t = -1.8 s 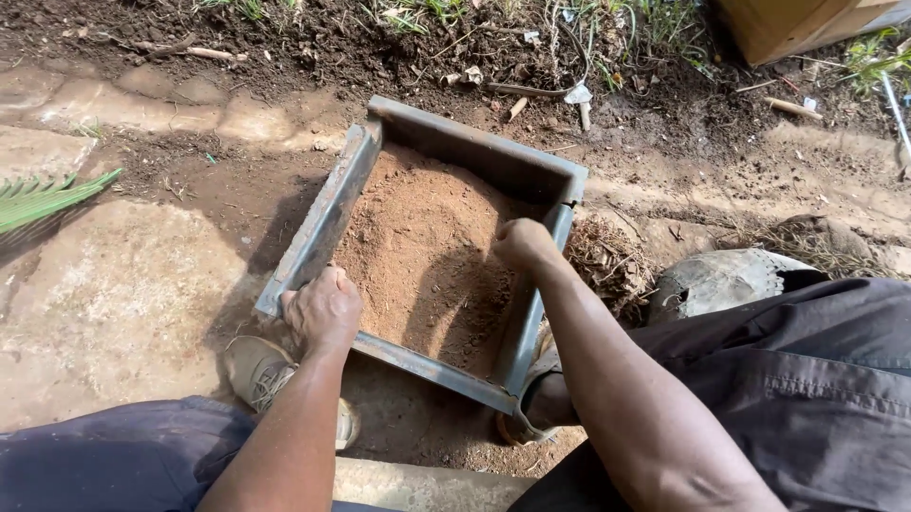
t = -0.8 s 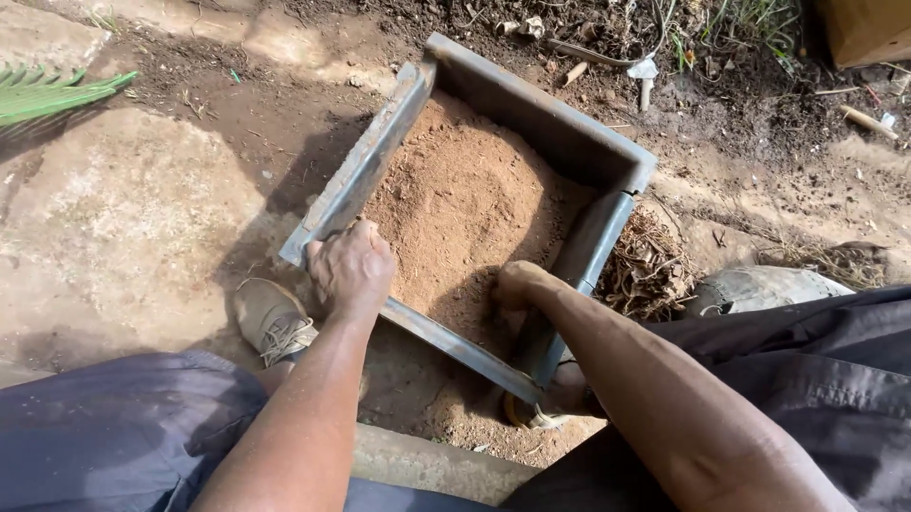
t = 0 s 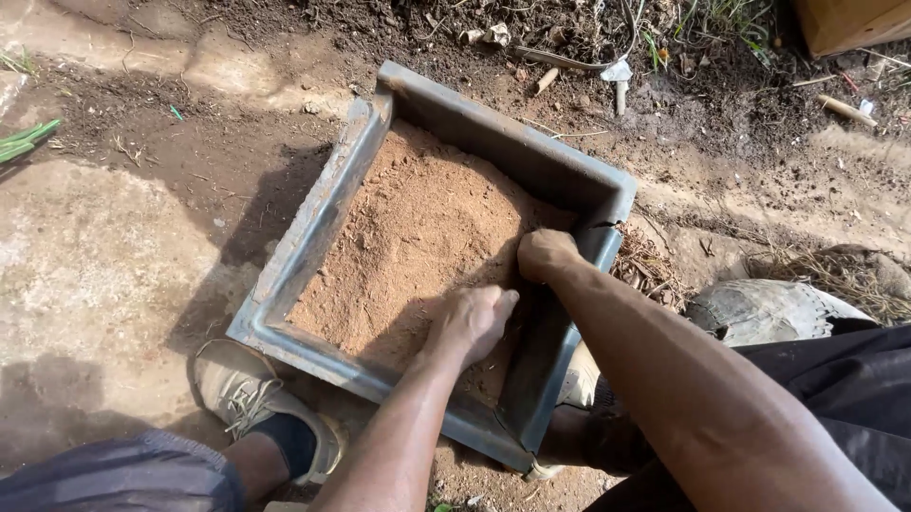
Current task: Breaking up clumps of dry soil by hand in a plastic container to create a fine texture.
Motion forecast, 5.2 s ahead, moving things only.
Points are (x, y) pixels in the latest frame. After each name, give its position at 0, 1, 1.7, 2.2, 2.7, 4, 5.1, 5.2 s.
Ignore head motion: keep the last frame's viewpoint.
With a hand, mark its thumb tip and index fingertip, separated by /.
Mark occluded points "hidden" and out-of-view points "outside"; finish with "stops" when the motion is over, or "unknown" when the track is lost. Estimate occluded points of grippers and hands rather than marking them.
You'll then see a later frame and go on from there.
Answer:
left hand: (507, 288)/(502, 315) (485, 333)/(490, 325) (533, 283)/(534, 288) (495, 282)/(495, 289) (525, 265)/(524, 264) (504, 284)/(479, 306) (475, 311)/(462, 308) (466, 349)/(461, 347)
right hand: (528, 255)/(535, 261) (513, 256)/(520, 264) (534, 228)/(533, 233) (542, 229)/(542, 238) (563, 200)/(557, 213) (528, 217)/(539, 222) (495, 225)/(522, 246) (517, 261)/(527, 256)

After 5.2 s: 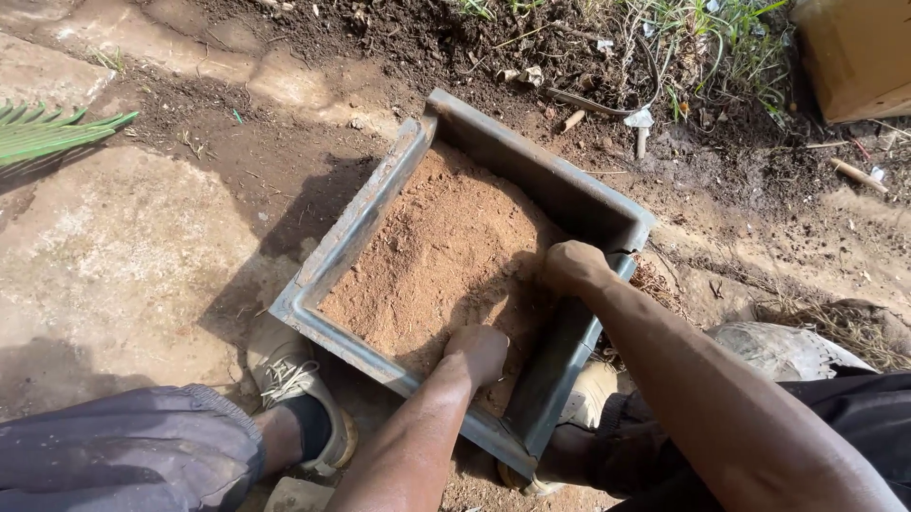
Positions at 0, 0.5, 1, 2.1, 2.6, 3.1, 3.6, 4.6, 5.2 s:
pile of dry reddish-brown soil: (441, 263) (439, 271) (447, 261) (465, 269) (460, 265) (467, 264) (458, 265) (473, 263) (459, 268)
left hand: (490, 364)/(485, 362) (492, 373)/(490, 377) (481, 335)/(482, 337) (392, 273)/(393, 263) (406, 285)/(401, 265) (395, 252)/(393, 271) (404, 301)/(389, 308) (424, 271)/(407, 289) (425, 294)/(394, 273)
right hand: (548, 282)/(557, 278) (538, 293)/(546, 303) (521, 293)/(534, 309) (474, 323)/(477, 323) (508, 277)/(505, 276) (478, 306)/(477, 303) (469, 329)/(483, 358) (512, 288)/(496, 300) (493, 313)/(494, 314)

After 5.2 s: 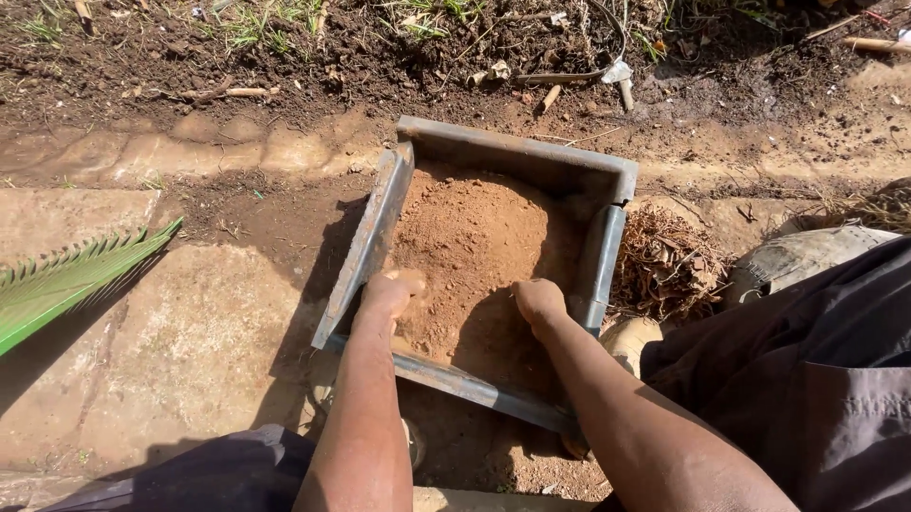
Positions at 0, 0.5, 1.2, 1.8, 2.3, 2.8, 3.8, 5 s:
left hand: (434, 288)/(407, 277) (415, 292)/(400, 301) (412, 323)/(408, 326) (401, 306)/(398, 314) (438, 332)/(416, 324) (441, 284)/(423, 293) (451, 281)/(417, 233) (440, 215)/(422, 229)
right hand: (513, 292)/(516, 293) (498, 315)/(508, 330) (471, 307)/(480, 329) (491, 320)/(505, 337) (465, 328)/(483, 344) (492, 269)/(488, 281) (473, 287)/(468, 283) (486, 260)/(489, 239)

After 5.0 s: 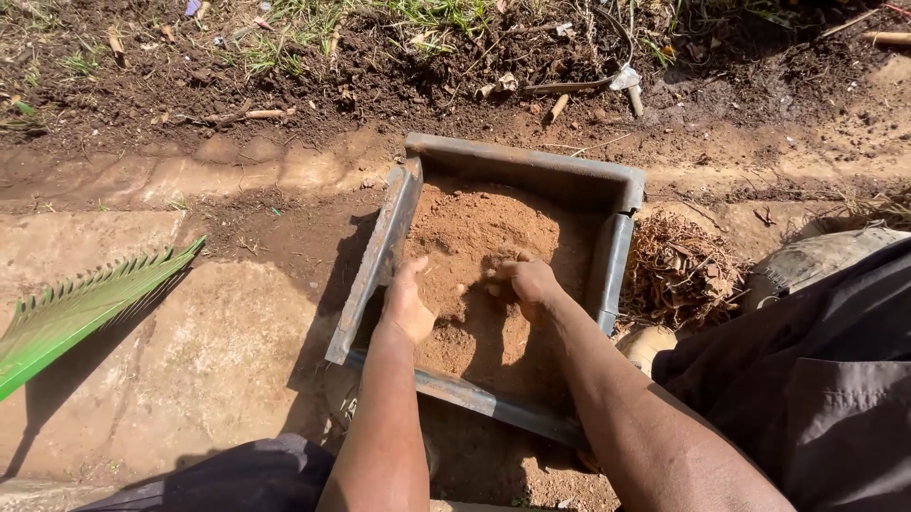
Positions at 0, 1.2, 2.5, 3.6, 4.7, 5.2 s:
left hand: (443, 233)/(430, 246) (430, 300)/(433, 294) (434, 312)/(431, 315) (436, 288)/(436, 285) (427, 306)/(419, 296) (410, 309)/(419, 302)
right hand: (496, 274)/(498, 252) (493, 292)/(493, 291) (486, 314)/(497, 316) (477, 291)/(492, 309) (486, 235)/(496, 246) (485, 297)/(485, 298)

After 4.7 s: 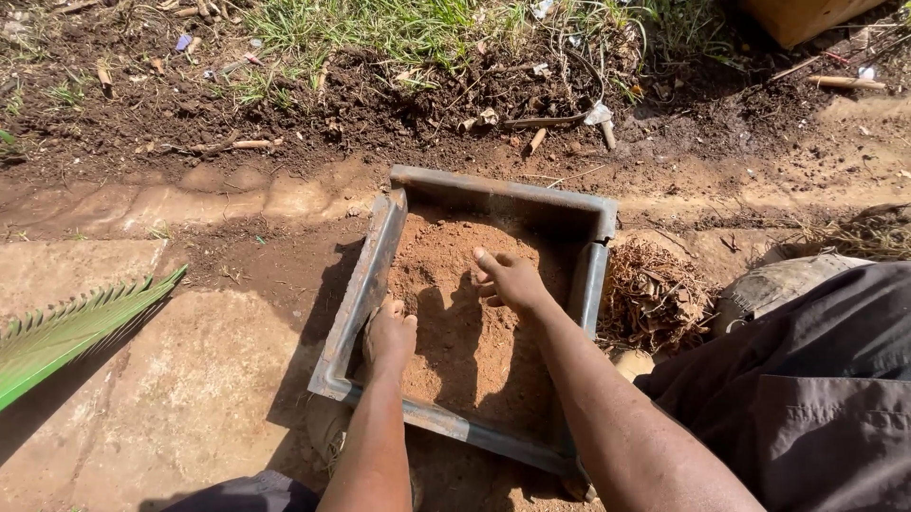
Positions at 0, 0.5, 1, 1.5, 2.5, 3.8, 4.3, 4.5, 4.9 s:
left hand: (414, 320)/(406, 310) (397, 324)/(406, 316) (409, 307)/(413, 299) (418, 293)/(419, 296) (436, 330)/(440, 328) (425, 290)/(423, 278) (421, 287)/(419, 274) (418, 281)/(419, 267) (407, 292)/(409, 289)
right hand: (473, 251)/(483, 261) (472, 311)/(472, 312) (464, 311)/(462, 313) (466, 305)/(460, 301) (483, 312)/(486, 300) (444, 217)/(447, 209) (465, 235)/(473, 257) (480, 250)/(489, 283) (504, 266)/(509, 264)

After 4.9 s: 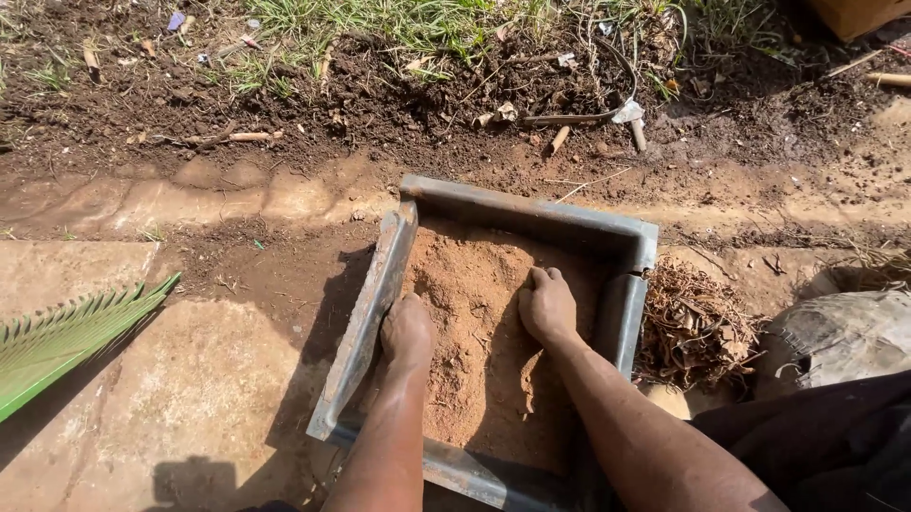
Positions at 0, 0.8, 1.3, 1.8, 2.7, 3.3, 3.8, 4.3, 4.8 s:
left hand: (416, 317)/(418, 311) (460, 294)/(436, 262) (475, 305)/(462, 310) (446, 301)/(417, 291) (430, 275)/(429, 293) (442, 325)/(435, 297) (447, 339)/(454, 330) (447, 348)/(438, 334) (450, 348)/(444, 351)
right hand: (524, 294)/(530, 291) (472, 322)/(492, 292) (549, 274)/(573, 277) (543, 266)/(556, 277) (504, 261)/(506, 277) (509, 306)/(504, 306) (506, 312)/(509, 301) (517, 321)/(511, 309) (471, 333)/(471, 326)

